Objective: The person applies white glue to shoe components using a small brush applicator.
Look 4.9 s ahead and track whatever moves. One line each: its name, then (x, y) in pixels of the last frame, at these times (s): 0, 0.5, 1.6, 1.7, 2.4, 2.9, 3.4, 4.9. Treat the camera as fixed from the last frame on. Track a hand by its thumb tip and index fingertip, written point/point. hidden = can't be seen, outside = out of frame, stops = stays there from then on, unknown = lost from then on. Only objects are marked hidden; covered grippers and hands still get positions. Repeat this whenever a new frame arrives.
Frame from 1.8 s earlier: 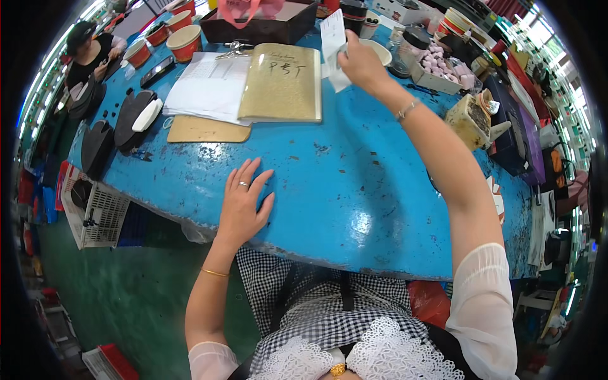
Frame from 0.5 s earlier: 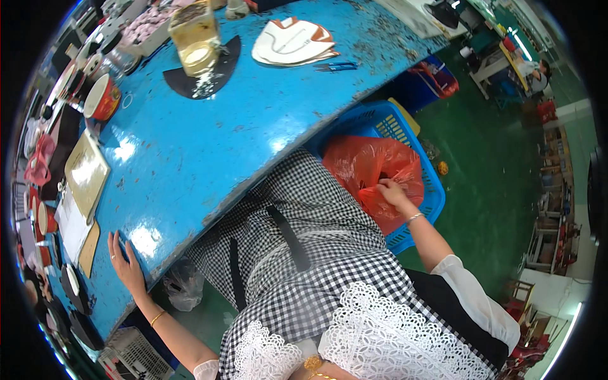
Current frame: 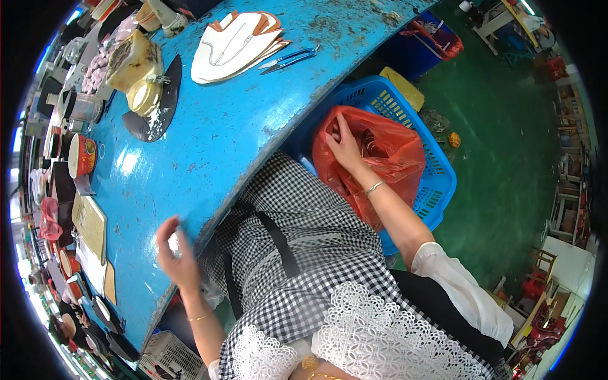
red plastic bag: (372, 161) (289, 186) stops
white shoe upper with brown trim: (236, 46) (236, 46) (208, 235) (212, 236) (190, 289) (209, 296) (220, 281) (170, 188)
left hand: (181, 232)/(173, 219) (220, 206)/(221, 194) (191, 238)/(165, 192) (194, 241)/(176, 200) (190, 320)/(170, 273) (206, 328)/(188, 290) (216, 297)/(195, 267) (170, 205)/(145, 174)
right hand: (324, 134)/(335, 115) (327, 75)/(321, 75) (188, 199)/(185, 177) (193, 203)/(191, 184) (196, 262)/(187, 248) (217, 264)/(212, 258) (222, 245)/(218, 245) (146, 84)/(148, 76)

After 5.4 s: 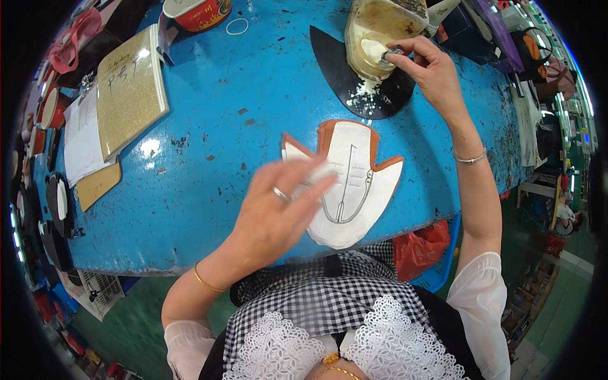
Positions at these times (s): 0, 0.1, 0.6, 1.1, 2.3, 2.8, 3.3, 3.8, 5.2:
metal clip glue applicator: (392, 54) (395, 59) (364, 176) (350, 164) (397, 47) (405, 73) (420, 114) (422, 122) (396, 148)
white shoe upper with brown trim: (347, 185) (348, 185) (344, 181) (344, 181) (344, 181) (344, 181) (344, 187) (316, 198) (225, 183)
white shoe upper with brown trim: hidden hidden hidden hidden hidden hidden hidden (371, 185) (324, 227)
left hand: (306, 200)/(324, 164) (320, 236)/(340, 211) (335, 250)/(350, 228) (344, 252)/(350, 230) (325, 250)/(340, 234) (329, 245)/(341, 232) (322, 246)/(340, 231) (296, 244)/(313, 227) (330, 280)/(350, 270)
right hand: (391, 55)/(392, 44) (393, 58)/(393, 47) (367, 173)/(369, 157) (359, 166)/(363, 152) (393, 52)/(394, 40) (415, 63)/(409, 56) (430, 103)/(419, 94) (428, 107)/(416, 97) (421, 141)/(413, 130)

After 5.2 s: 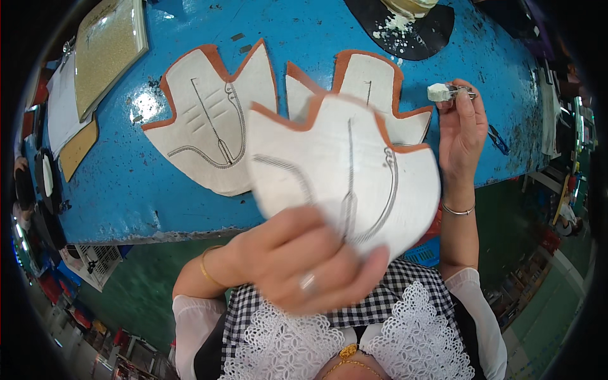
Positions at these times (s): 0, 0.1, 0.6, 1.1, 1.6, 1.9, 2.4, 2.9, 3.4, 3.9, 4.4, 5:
metal clip glue applicator: (447, 92) (444, 96) (377, 125) (376, 137) outside outside (394, 116) (384, 130) (446, 95) (459, 19) (441, 13) (441, 13)
white shoe upper with brown trim: (347, 185) (324, 202) (217, 113) (217, 113) (217, 113) (217, 113) hidden hidden hidden hidden hidden hidden
white shoe upper with brown trim: (367, 85) (367, 85) (367, 85) (367, 85) (362, 159) (218, 114) (220, 106) (220, 106) (220, 106) hidden hidden hidden
white shoe upper with brown trim: hidden hidden hidden hidden (361, 131) (361, 131) (361, 131) (361, 131) (346, 211) (215, 108) (215, 108) (242, 118)
left hand: (345, 255)/(375, 247) (317, 262)/(342, 270) (341, 221)/(356, 194) (340, 215)/(357, 191) (344, 239)/(383, 218) (232, 196)/(228, 178) (344, 222)/(359, 198) (345, 211)/(362, 192) (339, 266)/(364, 261) (197, 181)/(182, 152) (138, 163)/(137, 133) (218, 159)/(200, 110)
right hand: (461, 97)/(453, 82) (461, 98)/(453, 84) (382, 128)/(386, 111) (372, 147)/(378, 127) outside outside (399, 117)/(400, 102) (382, 132)/(387, 118) (461, 95)/(451, 81) (466, 36)/(458, 25) (420, 68)/(420, 53) (344, 171)/(328, 115)

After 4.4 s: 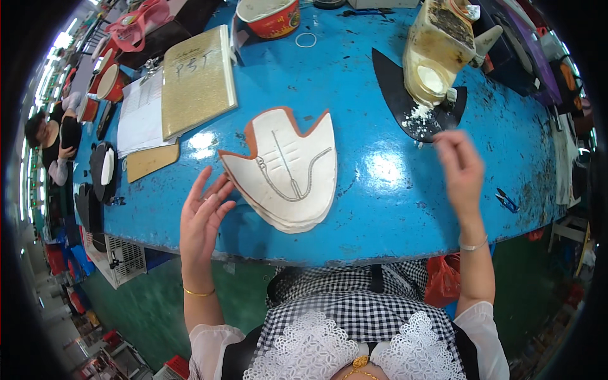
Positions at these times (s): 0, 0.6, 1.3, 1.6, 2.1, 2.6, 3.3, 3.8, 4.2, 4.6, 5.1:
white shoe upper with brown trim: (285, 169) (305, 179) (537, 162) (533, 172) stops
white shoe upper with brown trim: hidden hidden hidden hidden hidden hidden hidden hidden (454, 293) (404, 272) (389, 304)
stack of white and brown shoe uppers: hidden hidden hidden hidden (428, 280) (428, 280) (420, 280) (437, 284) (455, 298) (407, 275) (389, 297)
white rubber band: hidden hidden hidden hidden hidden hidden hidden hidden hidden (404, 272) (391, 232)
left hand: (214, 193)/(213, 169) (284, 205)/(274, 168) (376, 235)/(387, 228) (370, 234)/(379, 230) stops
right hand: (431, 148)/(432, 135) (370, 224)/(363, 185) (534, 173)/(531, 164) (525, 237)/(525, 230) (407, 292)/(404, 294) (423, 280)/(429, 273) (427, 289)/(429, 275) (438, 300)/(441, 288) (463, 309)/(474, 311) (422, 318)/(431, 302) (408, 218)/(407, 212)

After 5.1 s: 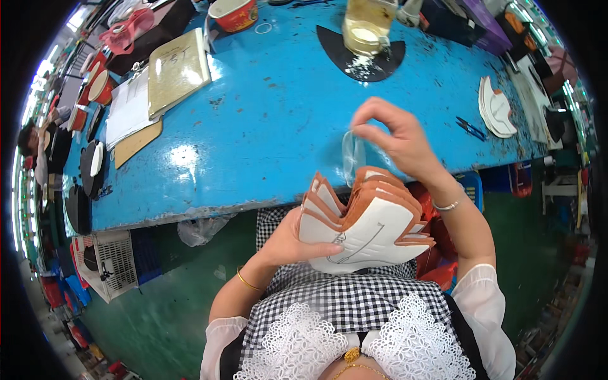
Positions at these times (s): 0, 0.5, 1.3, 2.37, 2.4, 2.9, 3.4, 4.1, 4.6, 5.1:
metal clip glue applicator: (384, 43) (384, 43) (383, 29) (366, 97) (360, 107) (350, 109) (398, 92) (349, 109) (360, 107) (376, 33)
white shoe upper with brown trim: (371, 233) (319, 188) (342, 128) (336, 128) (336, 128) (336, 128) (320, 135) (245, 135) stops
stack of white and brown shoe uppers: (366, 220) (315, 182) (339, 122) (336, 130) stops
white rubber band: (351, 155) (265, 75) stops
left hand: (338, 252)/(339, 209) (291, 205)/(293, 180) (322, 133)/(307, 110) (343, 203)/(353, 178) (343, 203)/(353, 178) (341, 193)/(350, 176) (322, 190)/(333, 171) (338, 201)/(345, 174) (335, 198)/(343, 175) (331, 198)/(345, 176)
right hand: (358, 125)/(357, 124) (345, 54)/(347, 44) (385, 25)/(383, 24) (369, 85)/(369, 79) (365, 100)/(365, 93) (351, 116)/(355, 101) (399, 89)/(396, 82) (346, 115)/(349, 103) (364, 106)/(364, 94) (373, 35)/(376, 28)

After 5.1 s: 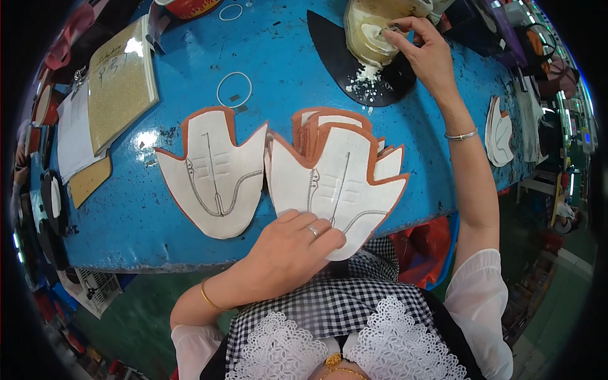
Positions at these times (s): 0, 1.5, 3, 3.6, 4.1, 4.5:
metal clip glue applicator: (391, 30) (359, 179) (347, 193) (389, 30) (394, 93) (354, 149)
white shoe upper with brown trim: (339, 190) (209, 173) hidden hidden hidden hidden
white shoe upper with brown trim: hidden hidden (330, 184) (299, 229) (189, 169) (189, 169)
left hand: (323, 259)/(340, 242) (334, 255)/(345, 232) (322, 254)/(332, 239) (279, 277)/(299, 282) (312, 259)/(322, 244) (328, 258)/(338, 238)
right hand: (387, 34)/(393, 25) (361, 182)/(364, 169) (346, 198)/(351, 185) (389, 28)/(396, 25) (401, 93)/(398, 86) (353, 158)/(359, 143)

